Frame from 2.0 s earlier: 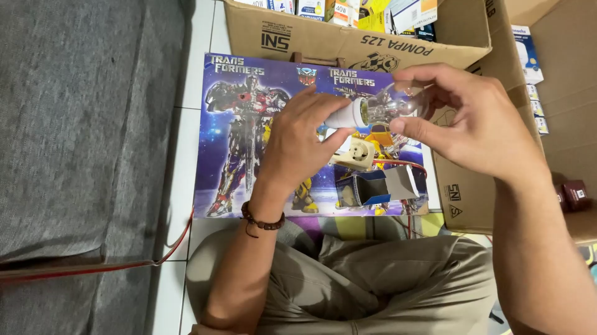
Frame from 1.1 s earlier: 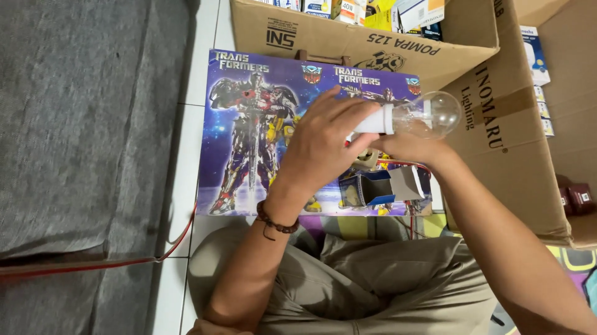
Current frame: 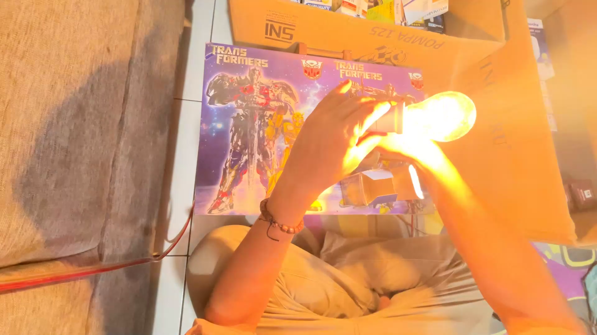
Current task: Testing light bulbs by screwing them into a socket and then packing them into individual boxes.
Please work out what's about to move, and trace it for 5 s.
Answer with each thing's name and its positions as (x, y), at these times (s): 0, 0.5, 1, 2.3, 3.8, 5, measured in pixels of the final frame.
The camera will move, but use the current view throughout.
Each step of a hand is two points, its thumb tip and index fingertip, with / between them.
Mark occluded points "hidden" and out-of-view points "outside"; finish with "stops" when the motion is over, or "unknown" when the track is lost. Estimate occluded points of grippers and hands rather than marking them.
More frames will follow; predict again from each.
clear glass light bulb: (444, 117) (446, 117) (444, 117) (442, 115) (444, 114) (483, 139)
white lamp socket on flexible neck: (386, 118) (388, 119) (386, 119) (384, 118) (384, 118) (369, 109)
left hand: (384, 132)/(386, 105) (385, 137)/(387, 104) (384, 137)/(388, 108) (386, 137)/(386, 107) (384, 138)/(386, 107) (383, 133)/(368, 104)
right hand: (369, 141)/(363, 136) (374, 135)/(387, 134) (376, 137)/(387, 142) (438, 138)/(446, 98) (444, 125)/(437, 92) (486, 165)/(493, 117)

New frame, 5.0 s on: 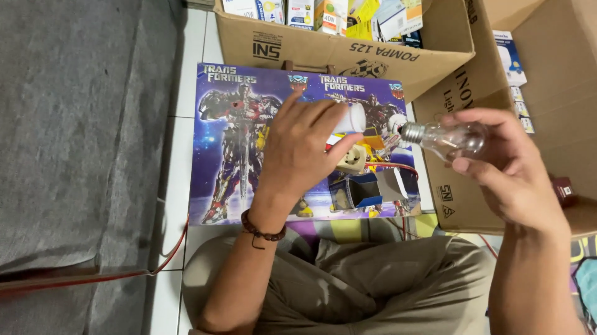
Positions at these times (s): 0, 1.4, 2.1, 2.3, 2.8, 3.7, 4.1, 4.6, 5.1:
clear glass light bulb: (451, 140) (393, 201) (372, 200) (370, 200) (367, 197) hidden hidden hidden hidden
small black and white bulb box: (357, 192) (369, 195) (369, 198) (369, 198) (368, 197) (367, 195) (366, 196) (360, 194) (358, 196)
white lamp socket on flexible neck: (349, 118) (337, 119) stops
left hand: (362, 139)/(346, 113) (361, 176)/(343, 188) (354, 177)/(336, 187) (353, 177)/(334, 186) (354, 177)/(335, 185) (360, 188)/(363, 184) (361, 193)/(364, 181) (355, 183)/(365, 174) (348, 186)/(366, 180)
right hand: (457, 164)/(459, 120) (382, 216)/(404, 188) (359, 212)/(370, 186) (357, 211)/(366, 186) (378, 227)/(367, 193) (366, 204)/(388, 177) (363, 203)/(405, 156) (364, 207)/(363, 184) (357, 211)/(358, 187)

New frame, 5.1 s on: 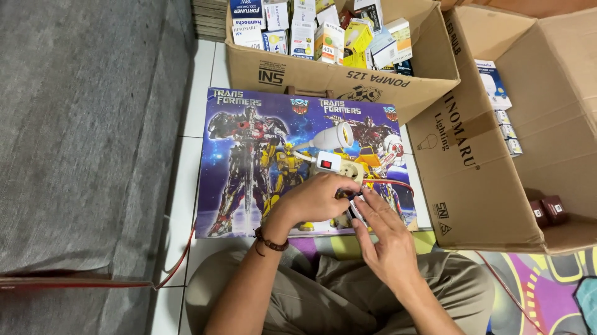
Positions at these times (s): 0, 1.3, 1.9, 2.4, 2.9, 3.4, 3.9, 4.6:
small black and white bulb box: (355, 207) (360, 208) (361, 208) (363, 207) (360, 207) (363, 206) (428, 203) outside
left hand: (346, 198)/(363, 194) (347, 197)/(363, 186) (346, 201)/(365, 189) (344, 202)/(361, 190) (344, 209)/(363, 190) (349, 210)/(356, 192) (421, 210)/(417, 186) (578, 195)/outside
right hand: (355, 222)/(356, 199) (356, 227)/(353, 199) (355, 228)/(352, 205) (354, 234)/(358, 200) (360, 225)/(356, 197) (354, 226)/(370, 203) (419, 222)/(439, 196) outside

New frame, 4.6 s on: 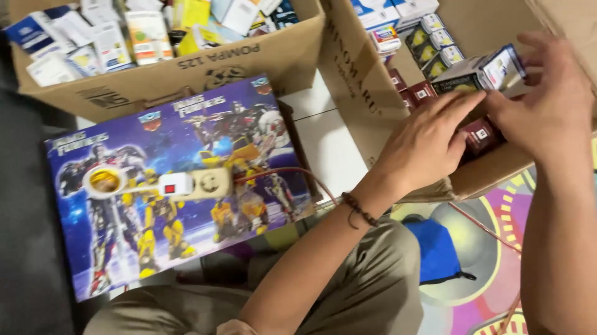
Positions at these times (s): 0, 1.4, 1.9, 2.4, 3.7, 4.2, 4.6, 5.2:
small black and white bulb box: (480, 74) (457, 72) (456, 76) hidden hidden (415, 93) stops
small black and white bulb box: (112, 47) (112, 47) (112, 47) (112, 47) (96, 36) (85, 20) (215, 160) (212, 235)
left hand: (460, 132)/(483, 91) (468, 131)/(488, 97) (472, 125)/(494, 102) (430, 68)/(440, 44) (69, 69)/(72, 46) outside (84, 293)/(62, 271) (205, 267)/(179, 219)
right hand: (493, 92)/(522, 37) (453, 87)/(467, 62) (465, 90)/(466, 82) (394, 11)/(405, 11) (101, 48)/(95, 14) (87, 60)/outside (201, 179)/(196, 125) (198, 263)/(198, 219)

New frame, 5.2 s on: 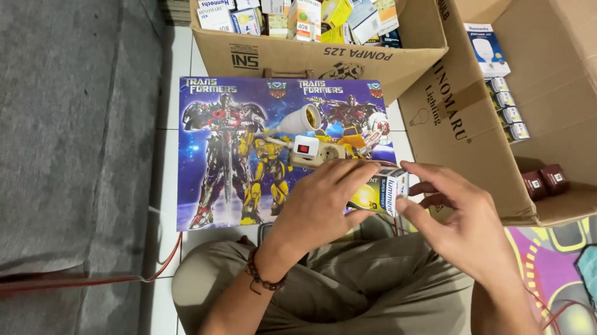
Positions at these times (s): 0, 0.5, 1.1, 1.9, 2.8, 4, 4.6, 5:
clear glass light bulb: hidden hidden hidden hidden hidden (400, 164) (383, 117) (348, 106)
small black and white bulb box: (378, 191) (372, 184) (356, 174) (355, 172) (359, 177) (337, 187) (316, 184) (316, 184)
left hand: (370, 216)/(376, 166) (372, 207)/(369, 161) (367, 198)/(357, 150) (365, 193)/(355, 149) (357, 195)/(359, 156) (314, 202)/(322, 174) (297, 142)/(279, 125) (310, 132)/(299, 109)
right hand: (400, 203)/(400, 168) (402, 193)/(394, 160) (424, 172)/(433, 129) (388, 189)/(394, 172) (400, 176)/(389, 156) (404, 176)/(413, 134) (395, 136)/(399, 90) (360, 127)/(348, 82)

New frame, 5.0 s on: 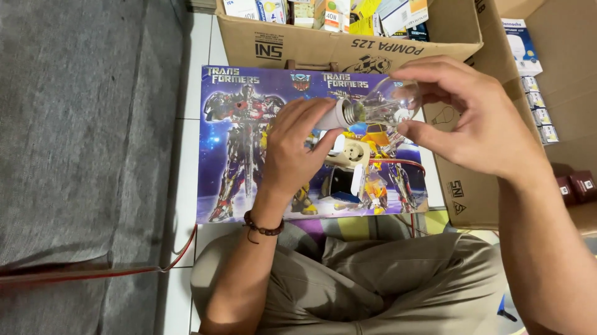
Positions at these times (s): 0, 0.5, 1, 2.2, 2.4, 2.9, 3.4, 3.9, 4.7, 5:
clear glass light bulb: (390, 102) (382, 102) (380, 104) (379, 102) (381, 106) (383, 105) (388, 107) (408, 113) stops
white lamp socket on flexible neck: (336, 114) (336, 116) (337, 116) (337, 116) (340, 117) (340, 117) (345, 117) (361, 121) stops
left hand: (341, 128)/(333, 104) (340, 128)/(332, 105) (340, 128)/(333, 104) (340, 129)/(333, 104) (340, 129)/(336, 106) (342, 129)/(337, 107) (345, 127)/(340, 107) (362, 125)/(362, 108) (366, 129)/(366, 112) (365, 131)/(365, 112)
right hand: (402, 126)/(393, 76) (383, 121)/(384, 76) (388, 110)/(396, 87) (386, 108)/(399, 110) (382, 127)/(385, 86) (383, 121)/(385, 84) (432, 79)/(390, 81) (349, 143)/(365, 156) (344, 140)/(355, 147) (342, 140)/(352, 144)

